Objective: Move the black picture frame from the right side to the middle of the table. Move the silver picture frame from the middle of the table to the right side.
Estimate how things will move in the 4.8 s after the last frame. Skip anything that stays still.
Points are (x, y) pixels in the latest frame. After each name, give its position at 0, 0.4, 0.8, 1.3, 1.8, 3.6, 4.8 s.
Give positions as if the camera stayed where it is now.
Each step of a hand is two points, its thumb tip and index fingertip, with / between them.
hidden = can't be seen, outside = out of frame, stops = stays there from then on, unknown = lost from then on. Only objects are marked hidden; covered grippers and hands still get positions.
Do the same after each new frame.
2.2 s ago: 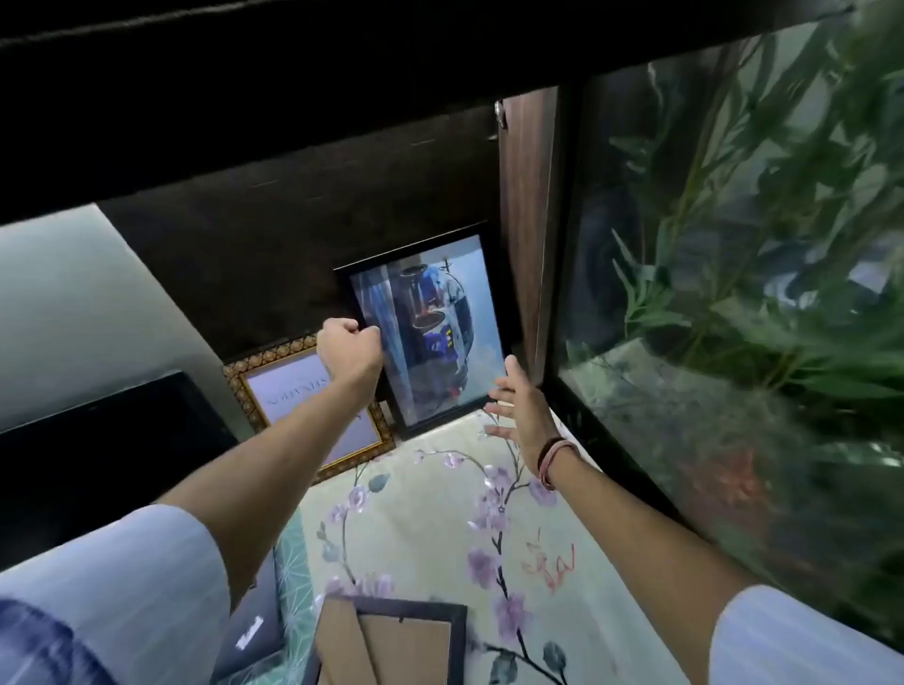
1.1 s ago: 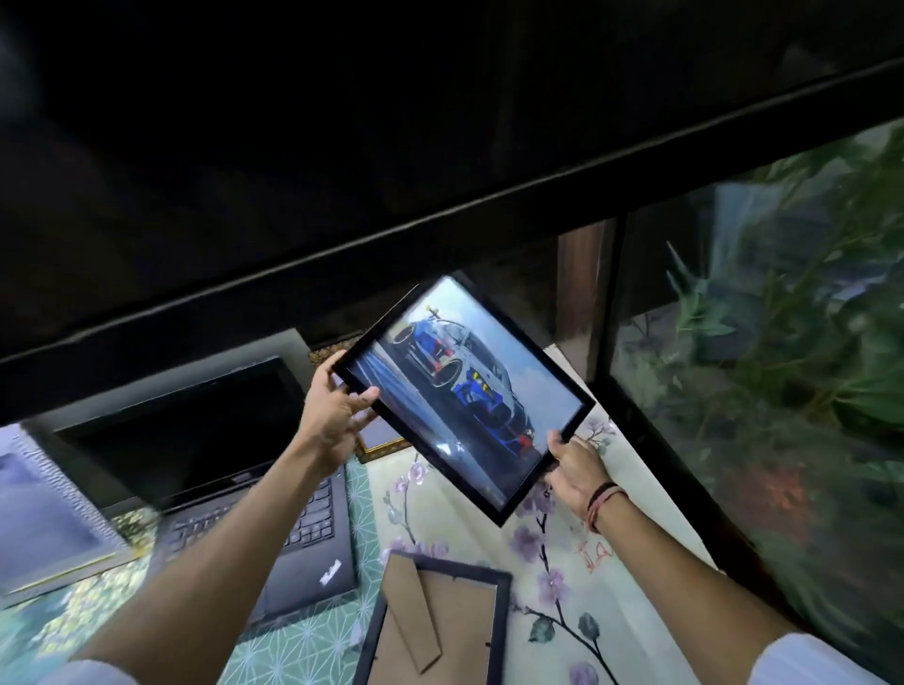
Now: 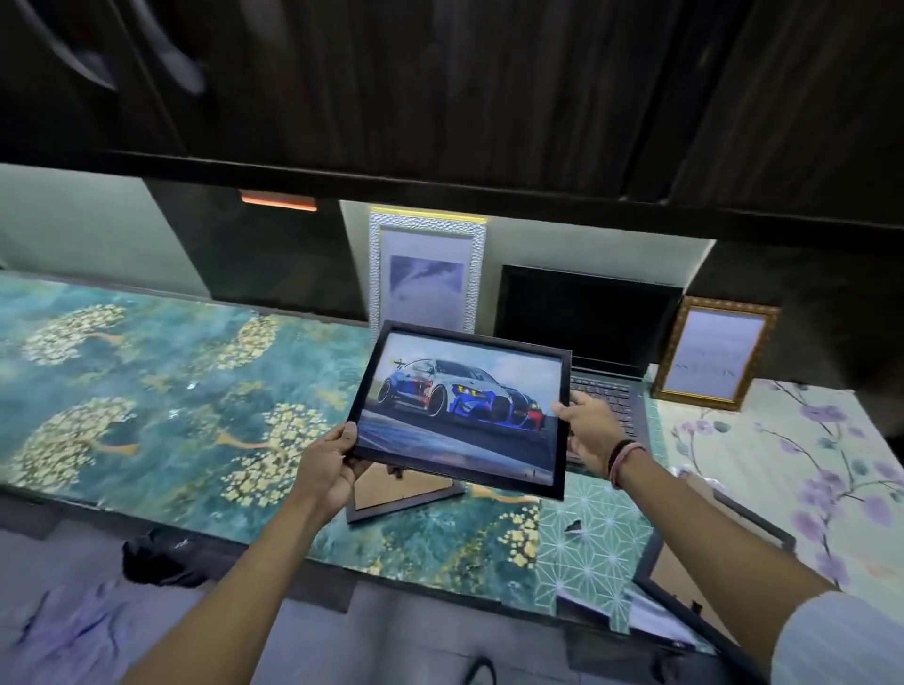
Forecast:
black frame with car picture: (463, 408) (426, 405) (404, 412) stops
silver textured picture frame: (425, 282) (425, 282) (425, 282) (425, 282) (425, 282) (635, 434) (859, 376)
left hand: (351, 430)/(368, 429) (333, 418)/(345, 416) (319, 438)/(321, 443) (325, 441)/(317, 448) (342, 371)/(337, 369) (547, 392)/(569, 405) (837, 325)/(840, 328)
right hand: (552, 408)/(542, 397) (510, 419)/(499, 410) (478, 411)/(483, 406) (469, 408)/(472, 409) (461, 352)/(468, 355) (776, 375)/(804, 365) outside

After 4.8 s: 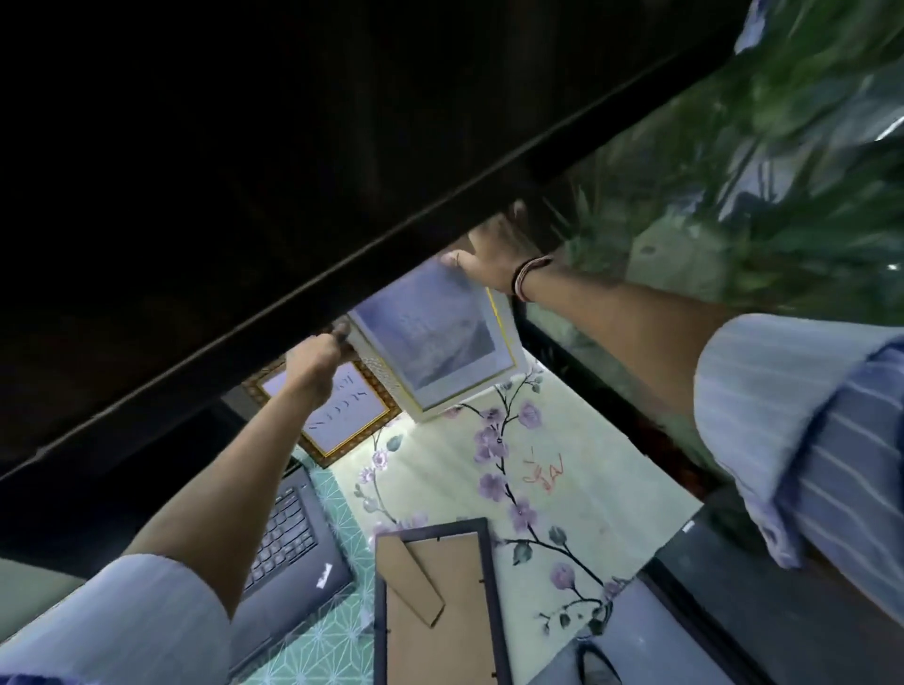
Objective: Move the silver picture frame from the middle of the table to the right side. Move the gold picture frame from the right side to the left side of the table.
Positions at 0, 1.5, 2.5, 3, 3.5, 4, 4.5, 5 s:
silver textured picture frame: (432, 328) (396, 291) (439, 318) stops
left hand: (348, 330)/(358, 326) (329, 294)/(330, 300) (311, 442)/(311, 443) (261, 524)/(260, 525) outside outside outside outside
right hand: (448, 258)/(462, 222) (465, 261)/(460, 233) (398, 411)/(400, 413) (316, 468)/(327, 468) outside outside (87, 615)/(85, 610) (66, 633)/(100, 582)

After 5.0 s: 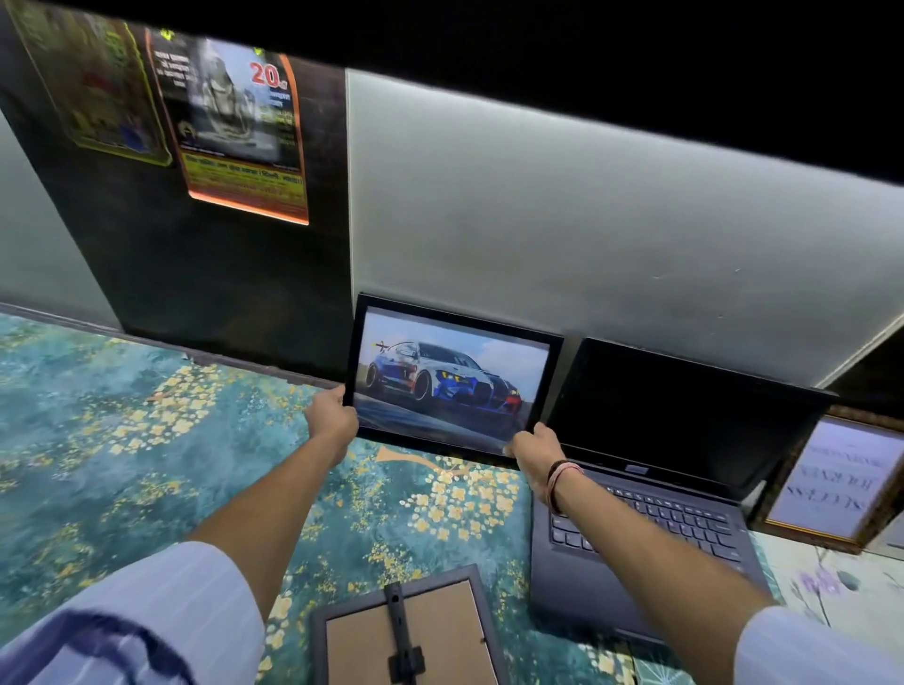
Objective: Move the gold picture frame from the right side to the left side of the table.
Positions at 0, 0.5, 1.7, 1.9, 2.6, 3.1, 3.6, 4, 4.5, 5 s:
gold 'Success' picture frame: (836, 479) (836, 479) (832, 476) (825, 473) (818, 525) (813, 577) (454, 486) (292, 389) (283, 350) (293, 344)
left hand: (343, 415)/(343, 390) (356, 430)/(349, 394) (818, 506)/(806, 500) (801, 488)/(778, 482) (801, 548)/(812, 553) (753, 528)/(764, 529) (360, 528)/(377, 525) (239, 480)/(238, 470) (267, 436)/(260, 425) (260, 420)/(262, 412)
right hand: (509, 447)/(528, 429) (514, 443)/(527, 440) outside outside outside/(898, 607) outside (509, 429)/(508, 424) (307, 333)/(291, 336) (289, 294)/(265, 294) (297, 292)/(283, 282)

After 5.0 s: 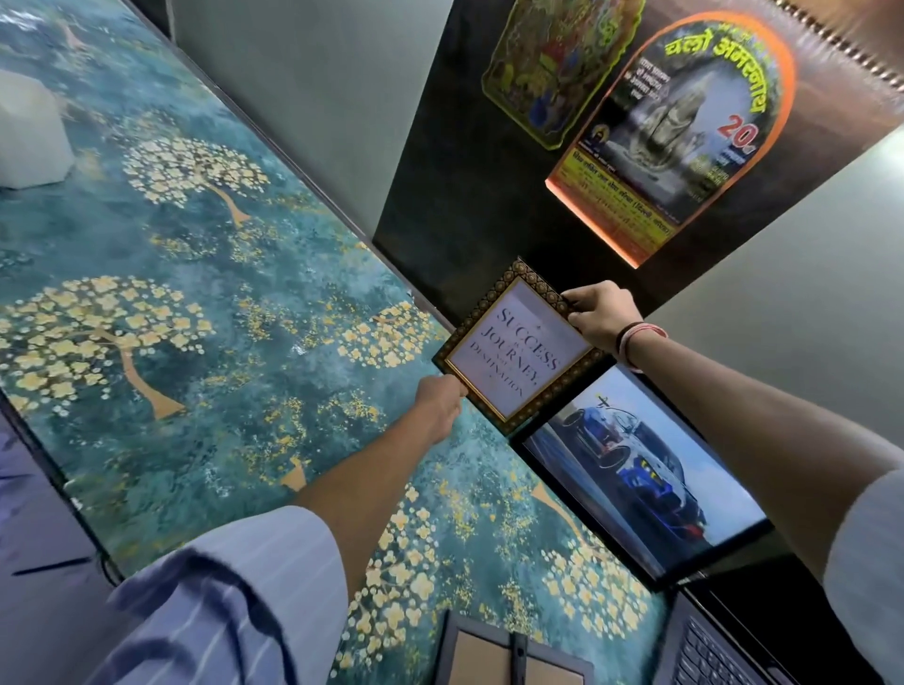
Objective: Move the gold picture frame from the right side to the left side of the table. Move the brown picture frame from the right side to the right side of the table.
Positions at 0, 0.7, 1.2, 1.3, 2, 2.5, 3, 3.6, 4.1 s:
left hand: (462, 398)/(467, 392) (454, 391)/(447, 363) (514, 499)/(517, 480) (545, 534)/(528, 505) outside outside outside outside outside
right hand: (576, 317)/(563, 297) (575, 366)/(567, 309) (620, 503)/(618, 473) (664, 557)/(660, 522) outside outside outside outside outside

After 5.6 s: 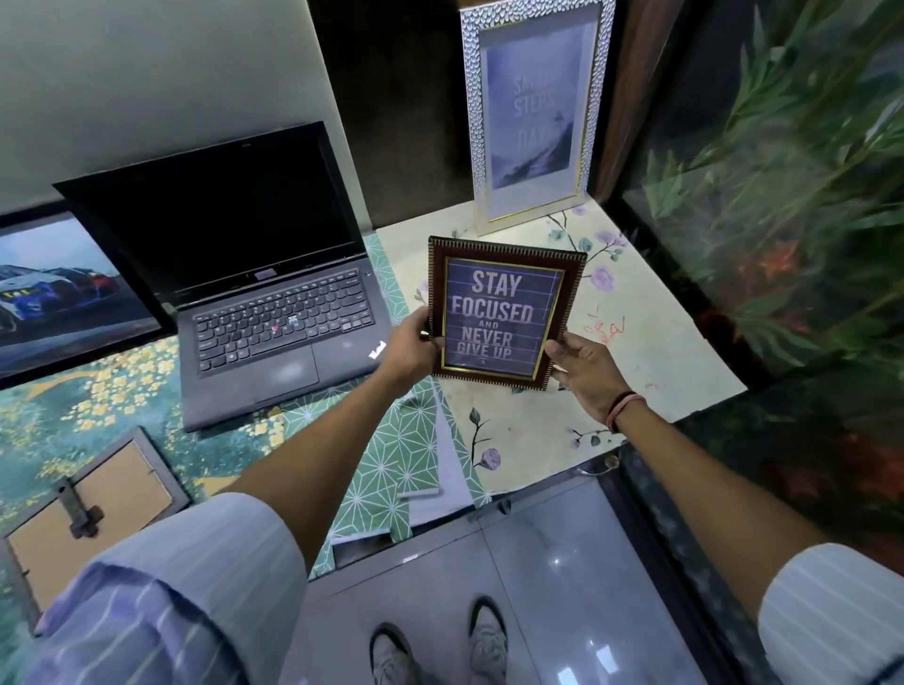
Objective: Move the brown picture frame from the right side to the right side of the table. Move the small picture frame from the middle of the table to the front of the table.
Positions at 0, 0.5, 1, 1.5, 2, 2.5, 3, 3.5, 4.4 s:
small 'Great Things' picture frame: (88, 523) (88, 523) (88, 523) (83, 527) (58, 540) (68, 541) (47, 521) (24, 498) (8, 513)
left hand: (435, 343)/(445, 320) (419, 377)/(405, 347) (122, 540)/(134, 512) (1, 594)/(20, 581) outside/(47, 524) (2, 488)/(60, 517) (11, 546)/(32, 514) (26, 576)/(39, 552) (31, 635)/(45, 614)
right hand: (548, 349)/(537, 343) (537, 385)/(544, 387) (252, 483)/(249, 490) (162, 499)/(171, 505) (112, 466)/(97, 476) (105, 461)/(92, 481) (112, 429)/(102, 433) (52, 394)/(105, 448) (155, 478)/(208, 495)

